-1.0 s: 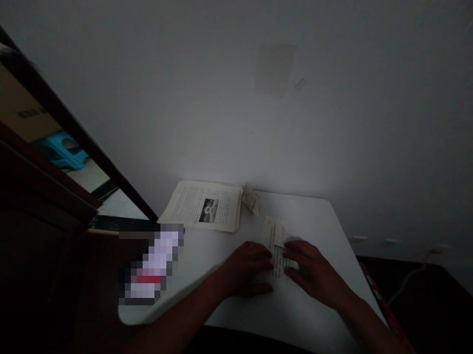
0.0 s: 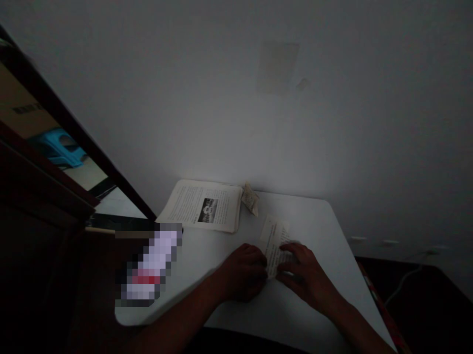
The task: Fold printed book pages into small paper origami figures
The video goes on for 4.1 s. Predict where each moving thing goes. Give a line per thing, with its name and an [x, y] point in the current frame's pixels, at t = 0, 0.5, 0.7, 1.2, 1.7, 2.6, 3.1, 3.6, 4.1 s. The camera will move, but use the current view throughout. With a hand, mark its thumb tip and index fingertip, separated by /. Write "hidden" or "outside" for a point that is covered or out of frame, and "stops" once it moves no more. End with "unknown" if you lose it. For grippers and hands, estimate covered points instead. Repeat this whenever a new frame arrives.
left hand: [264, 282]/[268, 282] [266, 283]/[265, 280] [265, 282]/[265, 278] [264, 280]/[271, 270] [265, 282]/[273, 268] [263, 277]/[274, 270] [262, 278]/[273, 269] [270, 276]/[275, 267] [279, 250]/[280, 238]
right hand: [282, 276]/[279, 272] [278, 272]/[278, 271] [277, 271]/[278, 270] [277, 271]/[278, 270] [280, 270]/[279, 270] [272, 274]/[277, 268] [282, 265]/[279, 266] [290, 244]/[287, 243] [286, 228]/[279, 221]

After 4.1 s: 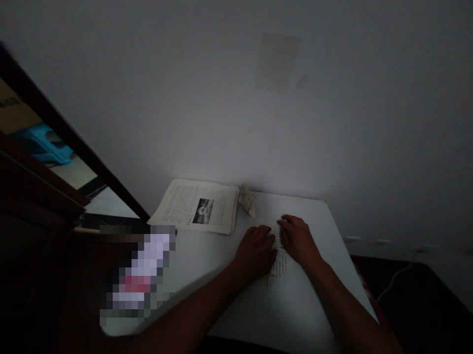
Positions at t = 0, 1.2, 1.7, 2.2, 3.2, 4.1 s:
partly folded printed book page: [279, 256] [275, 265] [274, 267] [280, 257] stops
right hand: [283, 230]/[276, 223] [281, 245]/[272, 228] [279, 250]/[270, 231] [285, 228]/[287, 225] [273, 226]/[276, 227] [274, 226]/[277, 227]

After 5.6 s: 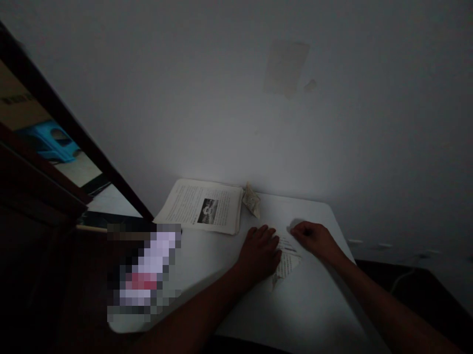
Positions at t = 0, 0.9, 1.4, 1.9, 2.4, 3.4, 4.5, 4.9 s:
partly folded printed book page: [286, 257] [286, 254] [286, 255] [284, 251] [285, 247] [283, 243] stops
left hand: [281, 253]/[281, 240] [273, 263]/[271, 254] [277, 275]/[271, 264] [272, 267]/[268, 262] [275, 259]/[270, 260] [276, 257]/[273, 249] [276, 258]/[272, 249] [270, 256]/[274, 245]
right hand: [292, 232]/[295, 238] [301, 281]/[298, 264] [301, 278]/[296, 268] [302, 273]/[296, 266] [297, 265]/[292, 264] [284, 258]/[285, 258] stops

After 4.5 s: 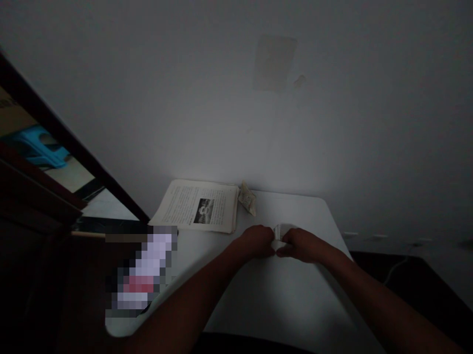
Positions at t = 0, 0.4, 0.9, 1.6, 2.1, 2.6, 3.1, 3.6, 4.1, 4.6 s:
left hand: [273, 254]/[269, 246] [267, 253]/[271, 242] [262, 249]/[263, 238] [262, 249]/[257, 239] [274, 256]/[262, 236] [269, 256]/[259, 236] [251, 247]/[251, 236] [272, 252]/[271, 249] [276, 253]/[273, 252] [277, 254]/[274, 250]
right hand: [279, 254]/[279, 251] [280, 254]/[281, 252] [279, 253]/[283, 254] [279, 254]/[280, 252] [279, 255]/[278, 251] [279, 254]/[277, 248] [279, 254]/[279, 250] [278, 254]/[282, 251] [285, 255]/[282, 246] [285, 255]/[289, 245]

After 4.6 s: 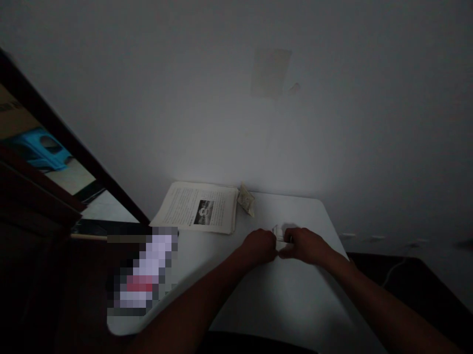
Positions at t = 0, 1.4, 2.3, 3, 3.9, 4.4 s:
left hand: [275, 254]/[272, 250] [276, 254]/[272, 250] [275, 254]/[273, 253] [273, 271]/[276, 251] [276, 258]/[277, 237] [277, 254]/[277, 234]
right hand: [283, 255]/[287, 246] [299, 258]/[302, 248] [298, 242]/[293, 237] [279, 270]/[278, 251] [282, 255]/[278, 237] [281, 252]/[278, 235]

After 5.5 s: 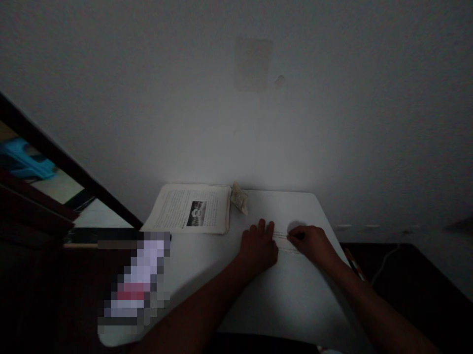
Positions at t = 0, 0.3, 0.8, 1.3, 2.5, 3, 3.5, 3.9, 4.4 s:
partly folded printed book page: [282, 243] [282, 242] [282, 241] [281, 239] [281, 231] [274, 224] [274, 230] [276, 233] [275, 237]
left hand: [274, 244]/[274, 223] [274, 243]/[274, 223] [274, 244]/[273, 223] [275, 242]/[272, 221] [265, 231]/[264, 235] [264, 227]/[261, 232] [270, 234]/[264, 243] [263, 227]/[263, 244] [258, 224]/[253, 242]
right hand: [290, 236]/[287, 237] [286, 232]/[287, 235] [284, 228]/[287, 233] [276, 221]/[280, 226] [314, 201]/[293, 209] [271, 227]/[269, 224] [270, 232]/[266, 227] [272, 234]/[266, 227] [270, 238]/[264, 229]

